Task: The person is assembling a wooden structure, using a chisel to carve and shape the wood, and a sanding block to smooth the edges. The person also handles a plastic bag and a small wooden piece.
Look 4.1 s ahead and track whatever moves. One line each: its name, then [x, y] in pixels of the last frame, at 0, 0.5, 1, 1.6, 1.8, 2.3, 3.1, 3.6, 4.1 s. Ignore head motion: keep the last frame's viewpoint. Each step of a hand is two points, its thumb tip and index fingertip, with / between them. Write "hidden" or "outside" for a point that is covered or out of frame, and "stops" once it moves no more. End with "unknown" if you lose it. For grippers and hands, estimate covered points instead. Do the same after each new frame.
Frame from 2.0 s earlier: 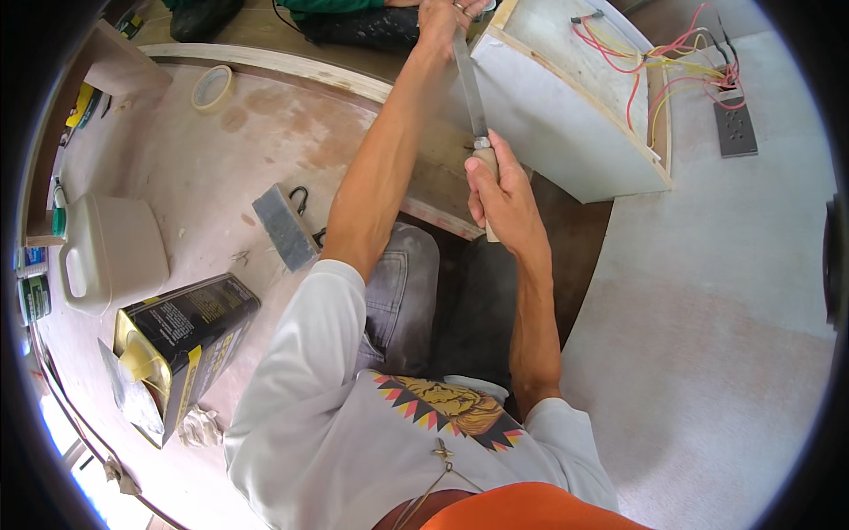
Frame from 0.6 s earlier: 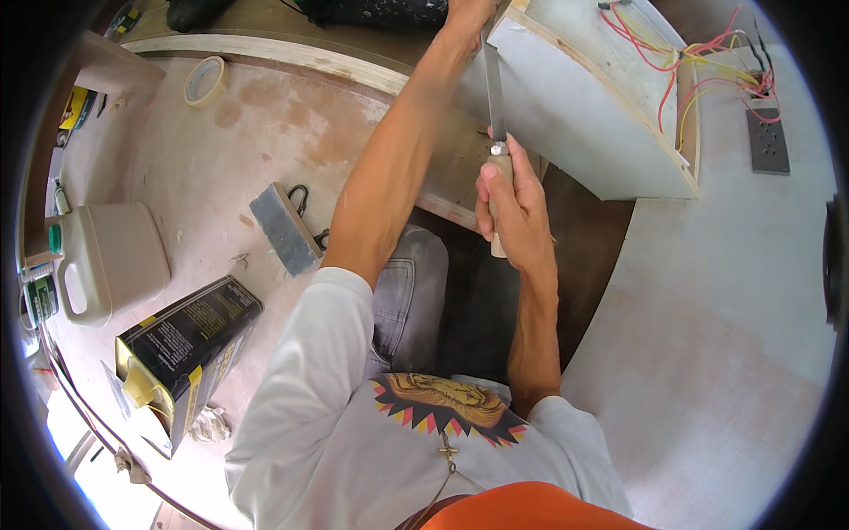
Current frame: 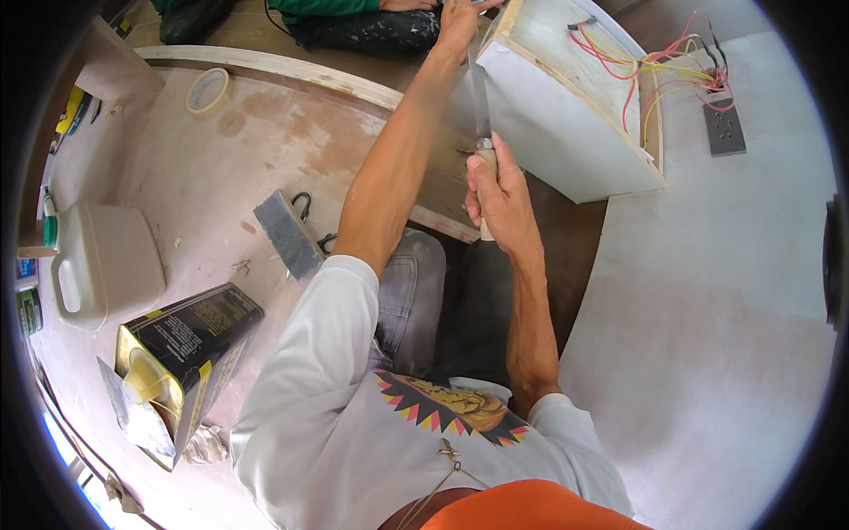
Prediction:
long metal file with wooden handle: [484, 142] [502, 152] [469, 132] [484, 152] [487, 139] [462, 151] [472, 167] [464, 138] [462, 125]
right hand: [474, 162]/[484, 141] [489, 174]/[503, 143] [457, 153]/[471, 120] [478, 173]/[482, 144] [481, 156]/[484, 129] [460, 167]/[459, 146] [469, 177]/[479, 158] [459, 142]/[464, 127] [457, 129]/[455, 122]

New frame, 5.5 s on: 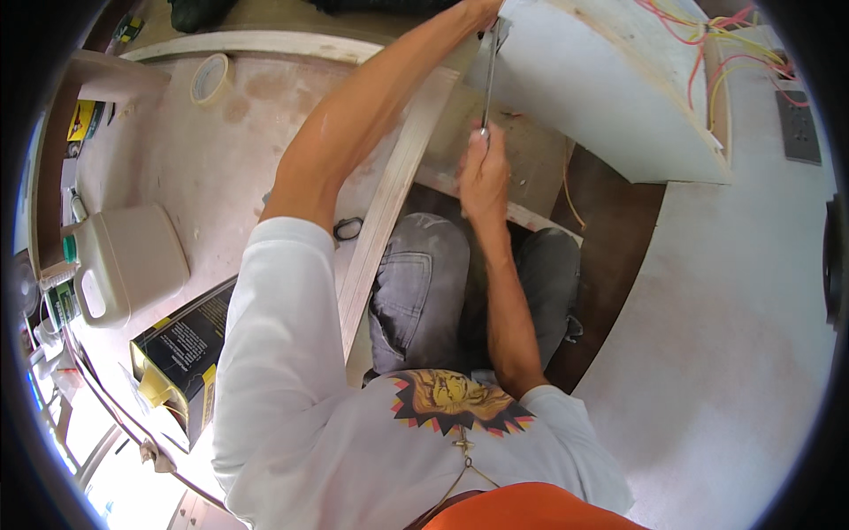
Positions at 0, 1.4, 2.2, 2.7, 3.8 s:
long metal file with wooden handle: [484, 127] [480, 138] [476, 126] [470, 131] [499, 137]
right hand: [476, 134]/[475, 124] [475, 135]/[475, 130] [469, 129]/[465, 127] [465, 135]/[464, 130] [495, 141]/[496, 140]

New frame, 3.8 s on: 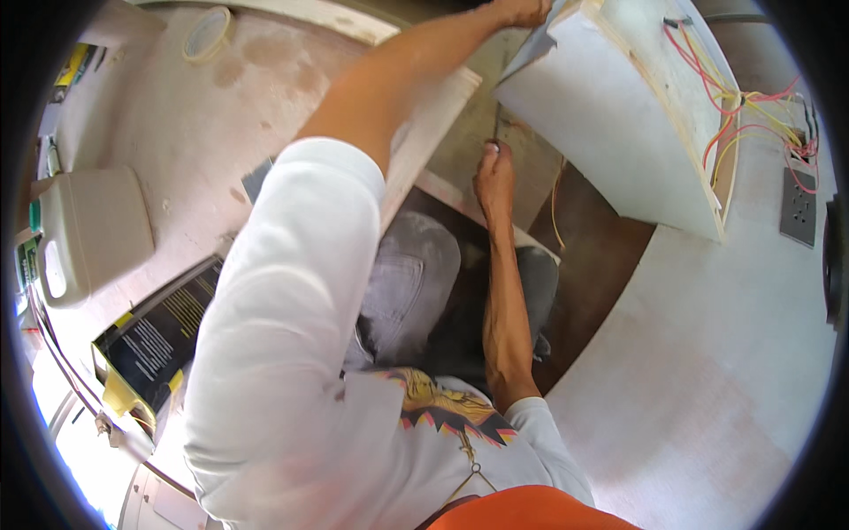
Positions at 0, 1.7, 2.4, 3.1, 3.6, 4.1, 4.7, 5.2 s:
long metal file with wooden handle: [495, 142] [485, 189] [471, 190] [504, 174] [516, 159] [536, 176] [512, 169] [537, 148]
small dark wood veneer piece: hidden [519, 38] [525, 34] hidden hidden hidden [543, 38] [550, 42]
left hand: [546, 1]/outside [522, 60]/[520, 30] [514, 72]/[524, 45] [472, 47]/[483, 35] outside [545, 2]/[559, 7] [528, 0]/[541, 6] outside/[563, 15]
right hand: [490, 146]/[490, 144] [481, 195]/[471, 186] [470, 196]/[457, 187] [513, 182]/[487, 170] [521, 171]/[497, 170] [559, 179]/[498, 152] [481, 222]/[478, 213] [487, 215]/[509, 228]

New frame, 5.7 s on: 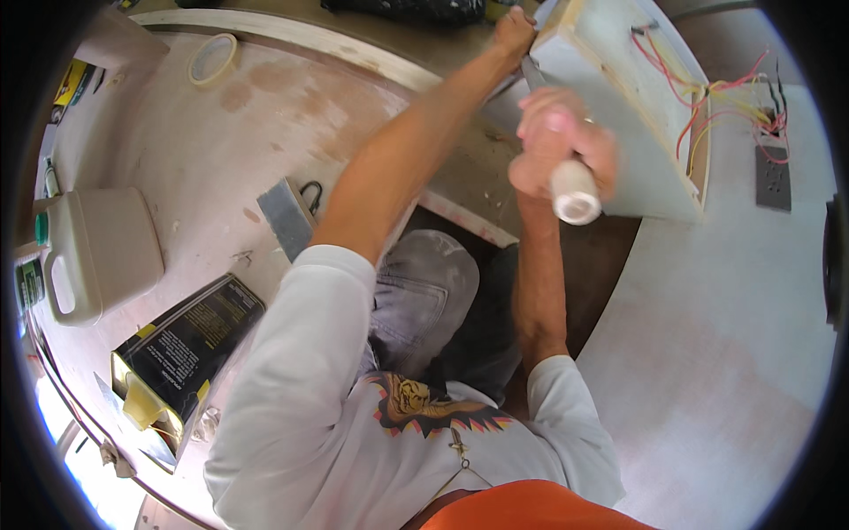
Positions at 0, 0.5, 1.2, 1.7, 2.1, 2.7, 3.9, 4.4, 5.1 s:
long metal file with wooden handle: [544, 106] [534, 102] [545, 129] [567, 286] [566, 302] [548, 287] [544, 279] [536, 274] [530, 271]
left hand: [510, 0]/[530, 19] outside/[530, 17] outside/[535, 16] [495, 49]/[501, 43] [509, 48]/[503, 40] [489, 44]/[491, 42] [503, 51]/[499, 48] [509, 57]/[501, 51] [513, 62]/[508, 56]
right hand: [531, 130]/[527, 153] [532, 117]/[529, 141] [514, 155]/[527, 183] [582, 306]/[573, 317] [582, 296]/[574, 311] [568, 276]/[558, 288] [556, 263]/[549, 278] [553, 261]/[544, 279] [555, 256]/[546, 275]

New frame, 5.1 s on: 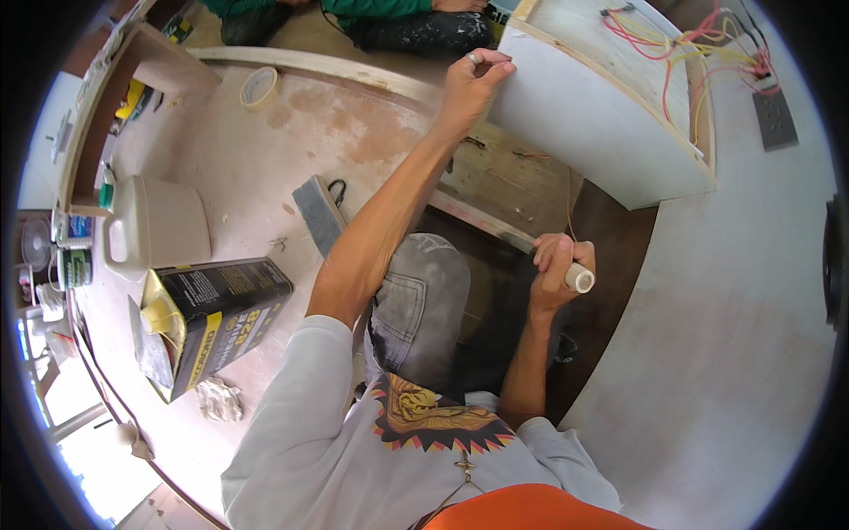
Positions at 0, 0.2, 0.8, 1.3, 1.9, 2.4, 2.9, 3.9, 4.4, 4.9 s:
long metal file with wooden handle: [543, 254] [539, 251] [526, 243] [525, 245] [543, 249] [604, 257] [512, 210] [481, 173] [483, 125] [471, 114]
left hand: [512, 68]/[510, 64] [517, 68]/[515, 67] [525, 72]/[525, 69] [504, 63]/[508, 62] [496, 56]/[507, 60] [509, 109]/[505, 126] [445, 64]/[465, 82] [450, 78]/[448, 71] stops
right hand: [566, 239]/[560, 259] [568, 236]/[562, 255] [562, 222]/[557, 243] [559, 225]/[555, 246] [590, 243]/[583, 258] [651, 287]/[636, 292] [521, 260]/[544, 219] [493, 127]/[475, 107] [487, 85]/[488, 88] [479, 86]/[482, 86]

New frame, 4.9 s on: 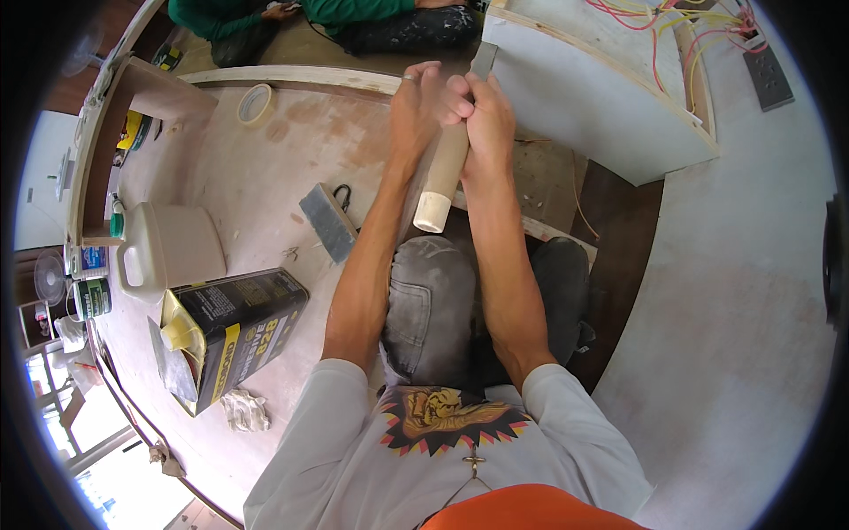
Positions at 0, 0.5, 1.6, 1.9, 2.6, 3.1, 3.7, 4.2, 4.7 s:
long metal file with wooden handle: [463, 109] [470, 115] [521, 226] [516, 225] [514, 228] [512, 228] [510, 229] [485, 167] [484, 97]
left hand: [433, 72]/[438, 73] [436, 69]/[441, 66] [482, 45]/[484, 46] [467, 48]/[470, 47] [482, 45]/[482, 46] [473, 41]/[482, 45] [469, 43]/[475, 48] [422, 55]/[434, 59] [430, 54]/[439, 57]
right hand: [467, 80]/[470, 79] [471, 76]/[466, 69] [520, 204]/[516, 181] [516, 208]/[514, 182] [510, 211]/[510, 185] [510, 210]/[510, 186] [507, 213]/[505, 189] [485, 134]/[473, 110] [486, 69]/[480, 57]

